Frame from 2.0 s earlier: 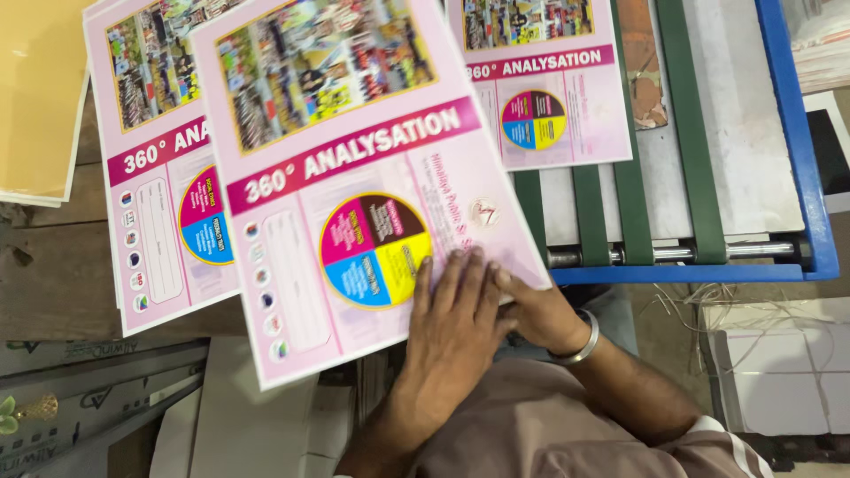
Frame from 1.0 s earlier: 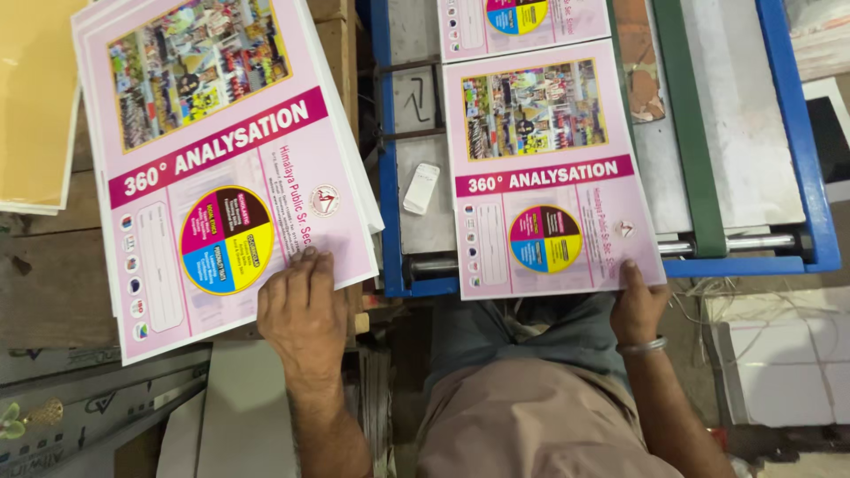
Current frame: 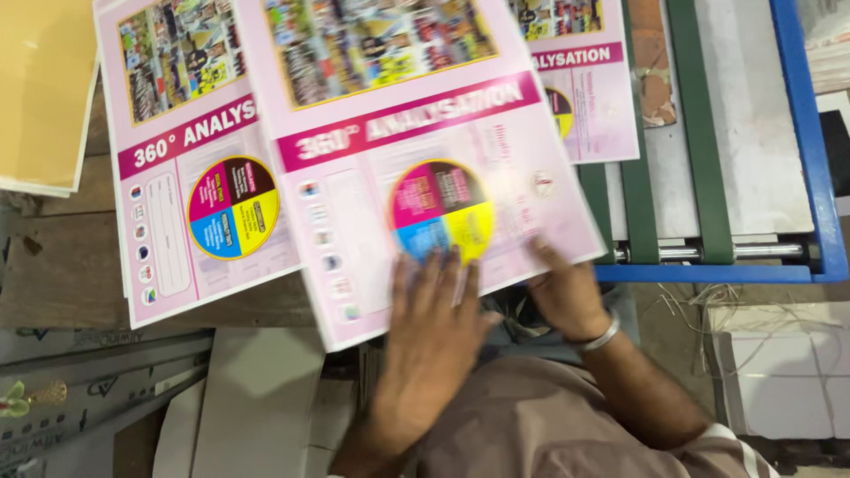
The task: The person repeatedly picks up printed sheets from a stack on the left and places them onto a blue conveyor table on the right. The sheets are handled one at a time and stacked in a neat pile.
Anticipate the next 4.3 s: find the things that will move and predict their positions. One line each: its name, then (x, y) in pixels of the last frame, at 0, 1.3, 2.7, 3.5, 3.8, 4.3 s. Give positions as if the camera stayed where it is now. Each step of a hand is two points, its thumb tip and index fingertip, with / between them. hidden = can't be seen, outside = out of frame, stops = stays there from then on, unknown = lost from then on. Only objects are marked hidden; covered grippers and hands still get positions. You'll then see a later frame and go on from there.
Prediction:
pink printed sheet: (409, 122) (550, 138) (536, 15) hidden hidden hidden
pink printed sheet: (206, 133) (206, 133) (560, 183) (542, 90) stops
pink printed sheet: hidden hidden (230, 121) (221, 127) (329, 129) (532, 128)
left hand: (495, 322)/(473, 266) (348, 273)/(343, 231) (351, 257)/(338, 228) (268, 267)/(269, 222) (449, 292)/(447, 241) (356, 248)/(337, 209)
right hand: (542, 244)/(536, 218) (612, 228)/(604, 226) (635, 286)/(646, 268) (604, 239)/(596, 233) (536, 266)/(511, 234) (637, 212)/(642, 195)

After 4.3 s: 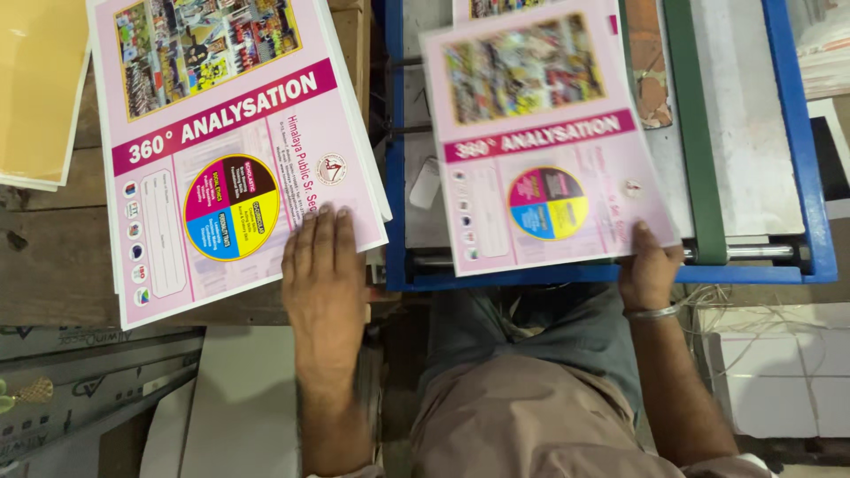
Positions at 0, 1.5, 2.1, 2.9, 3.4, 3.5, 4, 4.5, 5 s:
pink printed sheet: (539, 137) (574, 51) (574, 51) (574, 51) hidden hidden hidden hidden hidden
pink printed sheet: (223, 118) (263, 128) (488, 135) (557, 150) (545, 89) stops
pink printed sheet: hidden (238, 117) (238, 117) (238, 117) (240, 115) (279, 118) (494, 124) (559, 190) (553, 139)
left hand: (361, 252)/(344, 212) (373, 275)/(359, 229) (365, 254)/(337, 211) (351, 267)/(344, 233) (295, 268)/(295, 225) (375, 267)/(375, 222) (391, 254)/(362, 210) (356, 255)/(334, 218) (359, 265)/(337, 227)
right hand: (640, 222)/(645, 206) (558, 253)/(538, 237) (618, 220)/(617, 203) (639, 235)/(639, 228) (572, 240)/(559, 229) (548, 249)/(528, 231) (613, 215)/(619, 193) (634, 283)/(642, 265) (615, 229)/(613, 220)

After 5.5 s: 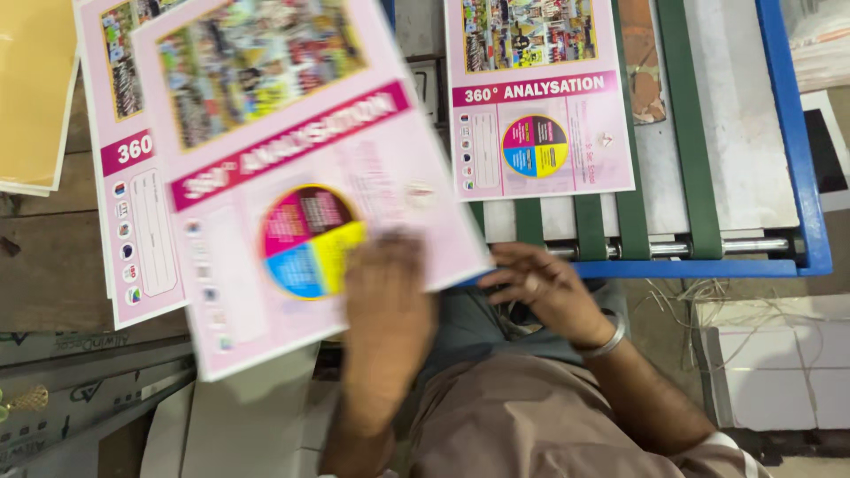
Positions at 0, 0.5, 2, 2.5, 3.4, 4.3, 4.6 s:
pink printed sheet: (290, 146) (502, 129) (539, 86) (539, 86) (539, 86) hidden hidden
pink printed sheet: (130, 151) (130, 151) (320, 139) (524, 125) (549, 150) (575, 34) (575, 34)
pink printed sheet: hidden hidden (225, 121) (225, 121) (225, 121) (384, 127) (524, 133)
left hand: (423, 285)/(413, 235) (350, 252)/(331, 209) (447, 297)/(443, 245) (353, 250)/(338, 213) (349, 257)/(333, 223) (477, 299)/(445, 242) (351, 229)/(324, 189)
right hand: (529, 274)/(507, 250) (613, 219)/(617, 197) (536, 277)/(509, 240) (630, 213)/(639, 189) (621, 233)/(626, 220) (545, 235)/(532, 219) (638, 222)/(641, 204)

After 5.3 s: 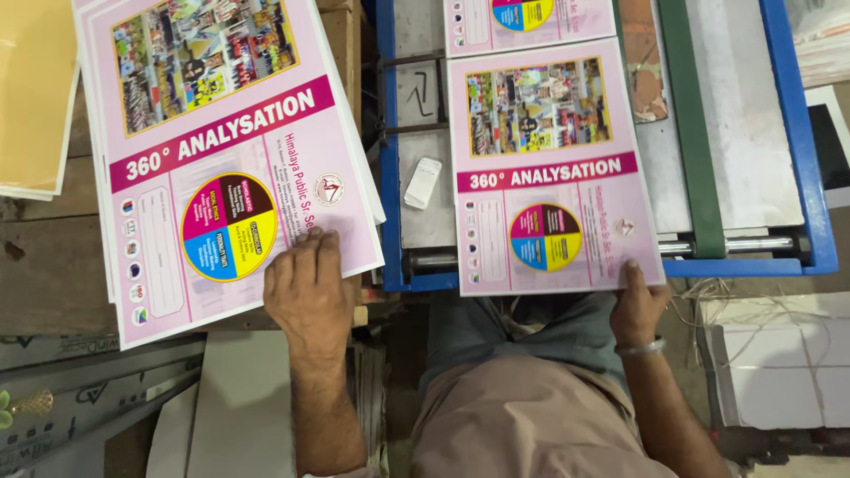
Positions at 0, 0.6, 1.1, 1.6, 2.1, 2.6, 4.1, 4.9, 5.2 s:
pink printed sheet: (546, 173) (547, 84) (547, 84) (547, 84) (547, 84) hidden hidden hidden hidden
pink printed sheet: (222, 134) (220, 129) (432, 133) (562, 180) (545, 157) (532, 102) (532, 102) hidden hidden
pink printed sheet: hidden hidden (210, 134) (210, 134) (210, 134) (216, 139) (544, 156) (536, 59) (536, 59)
pink printed sheet: hidden hidden hidden hidden hidden hidden (224, 133) (345, 150) (477, 135)
left hand: (333, 254)/(330, 231) (313, 261)/(294, 226) (427, 289)/(398, 243) (332, 262)/(328, 229) (339, 269)/(330, 232) (315, 279)/(312, 235) (344, 271)/(334, 232) (509, 320)/(492, 268) (362, 259)/(334, 215)
right hand: (632, 264)/(634, 256) (582, 250)/(574, 234) (575, 225)/(573, 201) (645, 272)/(654, 255) (621, 242)/(626, 227) (581, 245)/(571, 232) (618, 244)/(619, 232) (509, 264)/(496, 230) (606, 218)/(610, 197)

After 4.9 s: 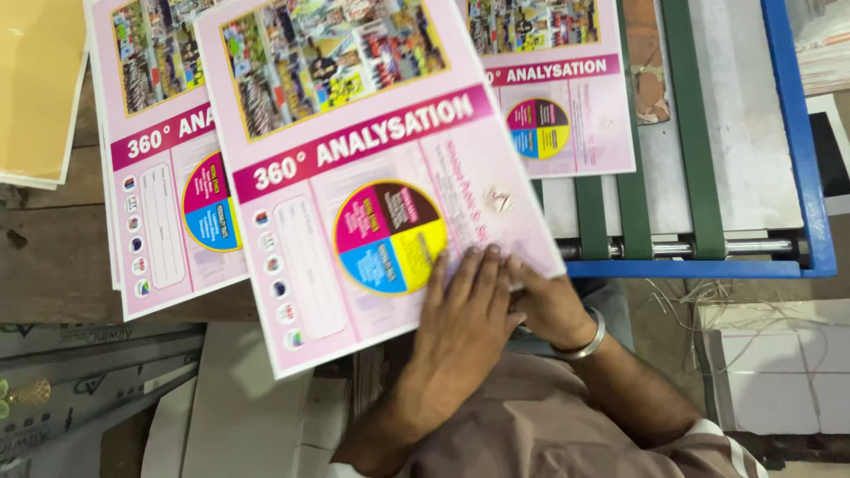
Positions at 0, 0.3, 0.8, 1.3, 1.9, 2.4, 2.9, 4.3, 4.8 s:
pink printed sheet: (363, 143) (491, 134) (562, 188) (553, 141) outside outside outside hidden hidden
pink printed sheet: (166, 137) (166, 137) (166, 137) (166, 137) (351, 130) (537, 134) (559, 189) (566, 3) (566, 3)
pink printed sheet: hidden hidden hidden hidden (234, 108) (234, 108) (234, 108) (468, 131) (565, 179)
left hand: (517, 318)/(502, 266) (372, 254)/(347, 209) (353, 245)/(343, 219) (349, 265)/(345, 228) (484, 282)/(477, 235) (351, 245)/(339, 200) (347, 260)/(343, 226) (407, 264)/(381, 221) (355, 254)/(345, 222)
right hand: (518, 263)/(504, 229) (614, 221)/(618, 200) (640, 287)/(648, 272) (622, 232)/(627, 221) (531, 276)/(508, 239) (638, 219)/(647, 199) (635, 286)/(639, 273) (604, 222)/(603, 201) (647, 281)/(649, 268)

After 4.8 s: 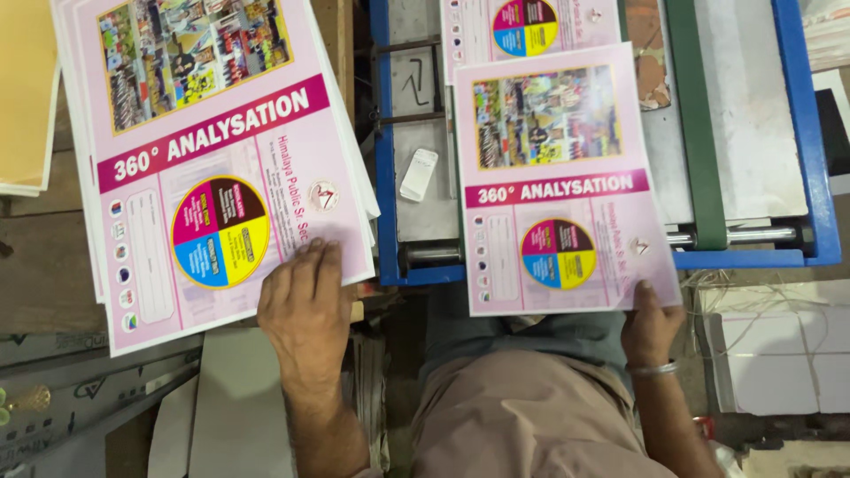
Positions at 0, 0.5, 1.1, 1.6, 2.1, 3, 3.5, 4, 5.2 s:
pink printed sheet: (556, 189) (544, 146) (546, 21) (546, 21) (546, 21) hidden hidden hidden hidden
pink printed sheet: (214, 134) (214, 134) (246, 146) (454, 143) (554, 182) (533, 91) (533, 91) (533, 91) hidden
pink printed sheet: hidden hidden (211, 132) (211, 132) (211, 132) (256, 132) (477, 116) (561, 181) (528, 66)
pink printed sheet: hidden hidden hidden hidden hidden (218, 128) (218, 128) (218, 128) (325, 141)
left hand: (343, 274)/(332, 243) (362, 279)/(329, 243) (378, 289)/(365, 243) (386, 279)/(355, 236) (339, 274)/(338, 239) (368, 280)/(362, 234) (401, 281)/(369, 236) (348, 265)/(341, 238) (479, 289)/(466, 242)
right hand: (643, 283)/(646, 270) (624, 230)/(626, 228) (543, 259)/(524, 232) (599, 220)/(597, 200) (643, 276)/(645, 266) (551, 250)/(539, 227) (596, 212)/(603, 186) (633, 276)/(646, 258) (523, 284)/(489, 247)

